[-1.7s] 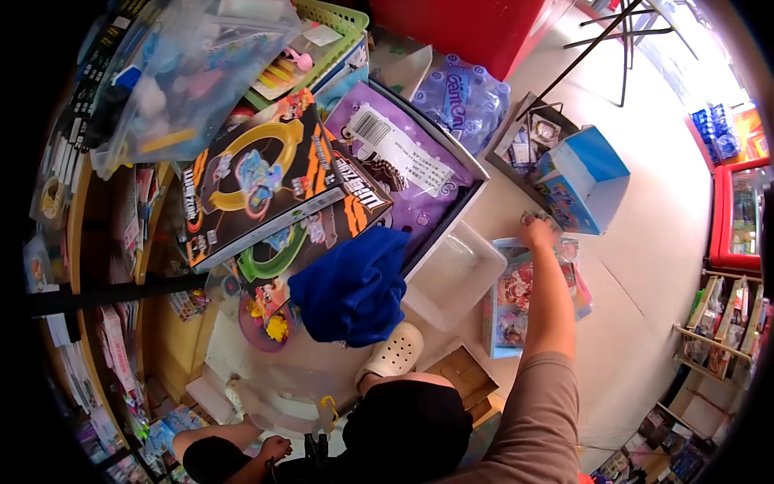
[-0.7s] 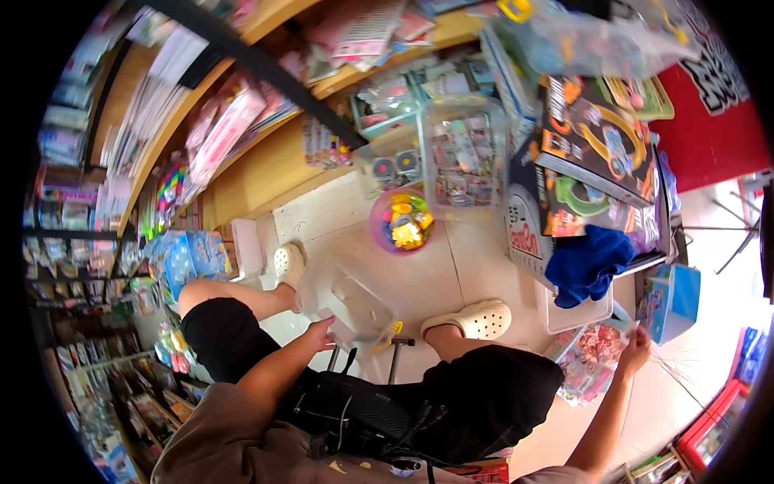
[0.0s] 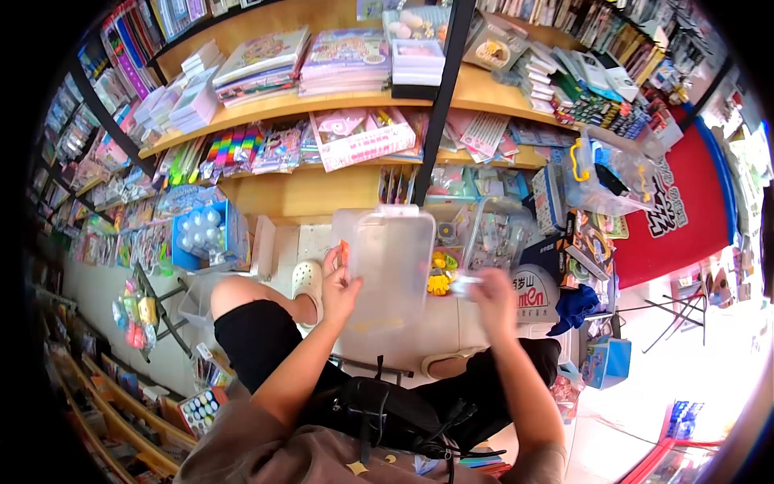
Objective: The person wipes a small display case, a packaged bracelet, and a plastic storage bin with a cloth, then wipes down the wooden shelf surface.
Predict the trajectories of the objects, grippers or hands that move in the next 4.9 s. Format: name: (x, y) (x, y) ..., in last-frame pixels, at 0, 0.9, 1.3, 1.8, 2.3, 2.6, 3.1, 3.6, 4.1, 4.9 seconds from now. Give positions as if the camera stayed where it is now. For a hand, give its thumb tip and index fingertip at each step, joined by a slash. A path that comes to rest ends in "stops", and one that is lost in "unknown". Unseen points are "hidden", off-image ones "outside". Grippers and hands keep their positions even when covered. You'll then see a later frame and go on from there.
clear plastic storage bin: (385, 271) (413, 305) (417, 315) (439, 336) (448, 334) (448, 337) (450, 339) (449, 337) (445, 339) (450, 342)
left hand: (357, 279)/(352, 283) (364, 321)/(347, 334) (367, 324)/(343, 330) (389, 333)/(366, 337) (399, 326)/(379, 329) (398, 329)/(381, 331) (404, 330)/(380, 334) (414, 326)/(389, 328) (414, 334)/(391, 335) (411, 332)/(388, 333)
right hand: (473, 288)/(476, 279) (396, 220)/(421, 208) (408, 235)/(416, 226) (409, 264)/(411, 261) (402, 319)/(401, 318) (392, 340)/(391, 337) (401, 341)/(400, 335) (454, 303)/(455, 297) (451, 320)/(452, 316) (393, 323)/(395, 321)

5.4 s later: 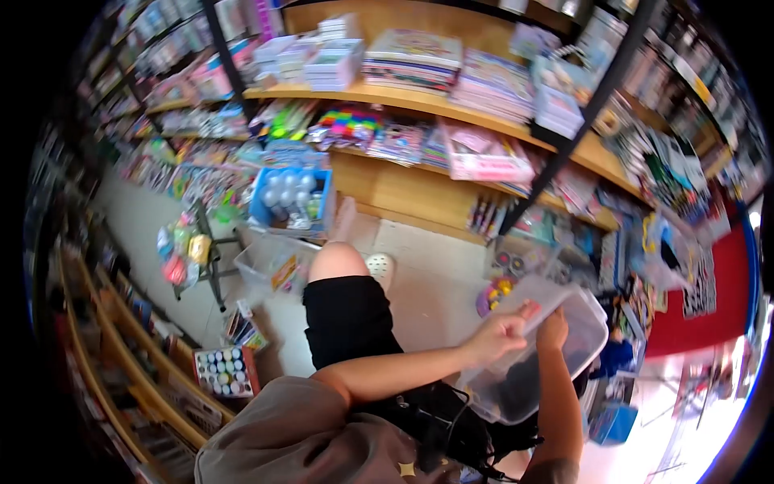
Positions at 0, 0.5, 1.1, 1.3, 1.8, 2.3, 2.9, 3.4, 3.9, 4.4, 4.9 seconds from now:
clear plastic storage bin: (535, 348) (525, 345) (506, 340) (504, 340) (522, 329) (499, 303) (498, 303) (489, 316) (493, 322) (486, 318) (474, 301)
crumpled white wipe: hidden hidden hidden hidden hidden (502, 305) (629, 350) (602, 430) (633, 402) hidden hidden
blue cloth: (614, 357) (614, 357) (614, 357) (614, 357) (614, 357) (614, 357) (614, 357) (614, 357) (614, 357) (613, 359) (662, 340)
left hand: (525, 345)/(509, 341) (526, 337)/(511, 335) (510, 342)/(498, 337) (507, 346)/(496, 338) (511, 339)/(495, 339) (473, 293)/(456, 298) (466, 287)/(464, 285) (472, 299)/(474, 294) (477, 306)/(480, 300) (463, 303)/(463, 303) (442, 288)/(443, 282)
right hand: (546, 316)/(545, 306) (526, 312)/(534, 312) (503, 342)/(498, 349) (482, 346)/(478, 350) (473, 324)/(472, 325) (508, 311)/(517, 307) (629, 360)/(635, 356) (597, 430)/(598, 430) (641, 407)/(636, 407) (630, 357)/(628, 360) (690, 354)/(689, 334)

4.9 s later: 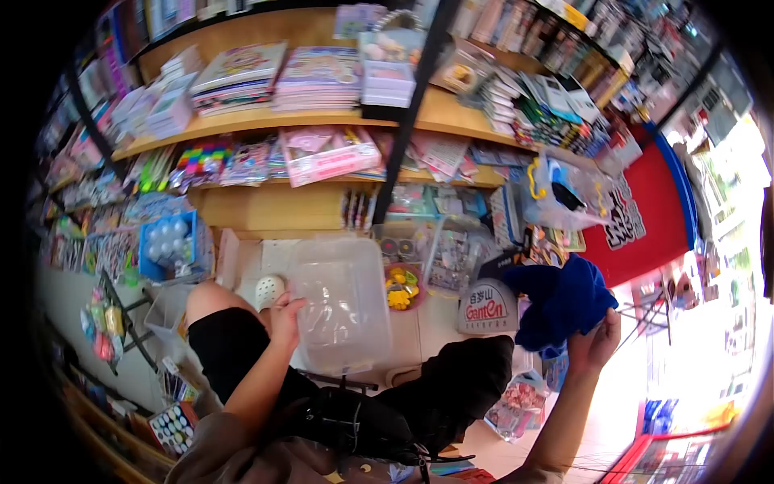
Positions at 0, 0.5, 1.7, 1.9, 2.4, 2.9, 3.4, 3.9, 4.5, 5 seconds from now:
clear plastic storage bin: (340, 305) (322, 323) (324, 341) (322, 340) (321, 333) (318, 326) (320, 330) (320, 327) (325, 327) (320, 332)
blue cloth: (561, 302) (311, 310) (327, 326) (330, 334) (328, 326) (317, 315) (328, 322) (318, 314) (338, 329) (323, 351)
left hand: (303, 301)/(303, 295) (282, 333)/(273, 337) (286, 351)/(273, 357) (286, 352)/(270, 360) (283, 352)/(269, 359) (279, 351)/(264, 358) (281, 348)/(265, 356) (282, 343)/(268, 352) stops
right hand: (610, 308)/(600, 286) (286, 300)/(285, 281) (318, 309)/(336, 291) (310, 331)/(328, 313) (305, 320)/(327, 296) (287, 300)/(283, 271) (302, 323)/(300, 293) (293, 305)/(289, 272) (340, 301)/(349, 274) (317, 355)/(346, 341)

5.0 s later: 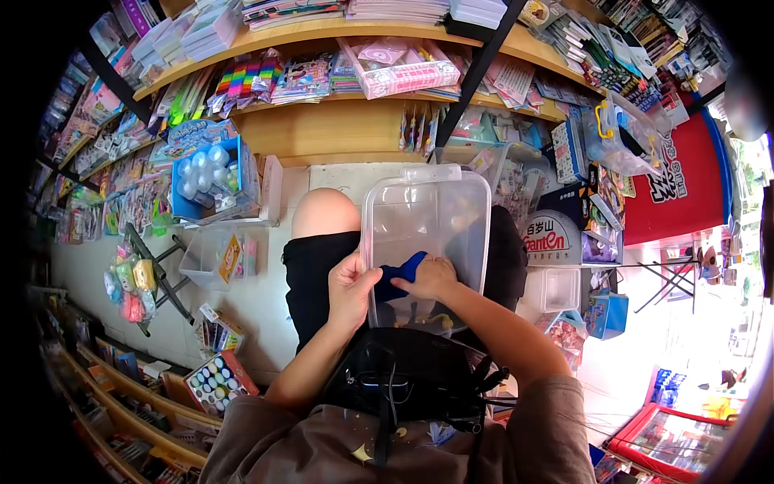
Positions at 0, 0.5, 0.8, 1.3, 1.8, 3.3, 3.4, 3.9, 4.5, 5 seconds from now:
clear plastic storage bin: (424, 250) (424, 245) (424, 246) (435, 245) (432, 235) (463, 247) (459, 248) (358, 162) (428, 204) (131, 227)
blue cloth: (400, 277) (386, 277) (390, 215) (396, 213) (374, 216) (393, 291) (392, 295) (489, 253) (479, 288) (413, 206)
left hand: (379, 269)/(363, 279) (380, 264)/(364, 276) (380, 256)/(377, 261) (390, 265)/(379, 273) (380, 243)/(380, 227) (413, 249)/(391, 261) (408, 245)/(387, 257) (313, 166)/(313, 173) (383, 216)/(380, 220) (109, 298)/(105, 291)
right hand: (397, 281)/(424, 265) (379, 259)/(376, 262) (388, 188)/(382, 189) (391, 190)/(387, 189) (387, 179)/(381, 176) (393, 300)/(402, 283) (395, 303)/(392, 283) (520, 221)/(501, 223) (492, 238)/(487, 241) (461, 157)/(450, 155)

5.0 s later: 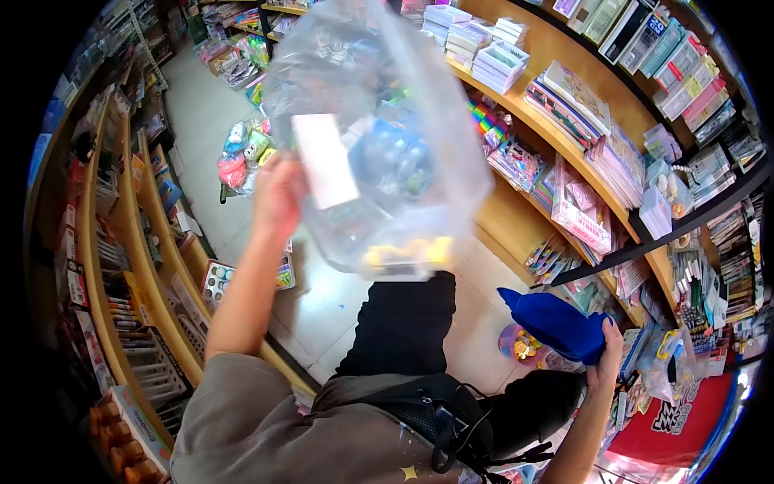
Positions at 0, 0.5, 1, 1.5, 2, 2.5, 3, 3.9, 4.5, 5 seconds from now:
clear plastic storage bin: (375, 145) (315, 296) (309, 306) (336, 285) stops
blue cloth: (559, 324) (546, 305) (528, 248) (512, 227) (439, 162) (506, 216) (480, 194) (433, 157) (414, 143) (405, 146)
blue display box of clear bottles: (392, 161) (392, 161) (392, 161) (392, 161) (392, 161) (392, 161) (392, 161) (374, 184) hidden hidden
left hand: (297, 163)/(299, 154) (291, 272)/(292, 269) (296, 299)/(292, 296) (288, 295)/(280, 285) (356, 182)/(341, 182) (363, 179)/(346, 173) (374, 184)/(367, 185) (331, 175)/(331, 180) unknown
right hand: (607, 319)/(598, 312) (593, 298)/(573, 289) (557, 243)/(546, 236) (496, 224)/(515, 221) (437, 186)/(436, 177) (501, 201)/(509, 193) (455, 168)/(459, 158) (437, 159)/(440, 151) (401, 125)/(404, 117) (402, 148)/(397, 148)

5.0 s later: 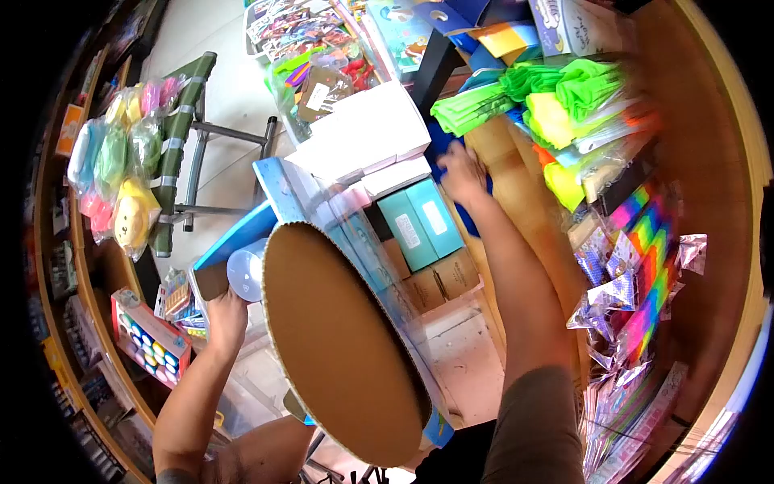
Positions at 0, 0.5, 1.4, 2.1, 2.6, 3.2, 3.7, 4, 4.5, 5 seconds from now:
blue cloth: (457, 169) (454, 193) (470, 196) (537, 308) (517, 374) (524, 400) outside (490, 478) (503, 478) (544, 436)
blue display box of clear bottles: hidden (311, 301) (315, 298) (283, 312) (287, 273) (338, 229) (422, 360) (433, 378) stops
bunch of packaged colorful pens: hidden hidden hidden (545, 421) (545, 421) (545, 421) (545, 421) (545, 421) (549, 414) (501, 400)
right hand: (450, 173)/(441, 167) (433, 157)/(430, 138) (439, 199)/(444, 180) (573, 253)/(586, 258) (557, 357)/(566, 363) (515, 410)/(524, 401) (519, 474)/(507, 470) (512, 473)/(502, 468) (522, 474)/(515, 469) (555, 437)/(567, 419)

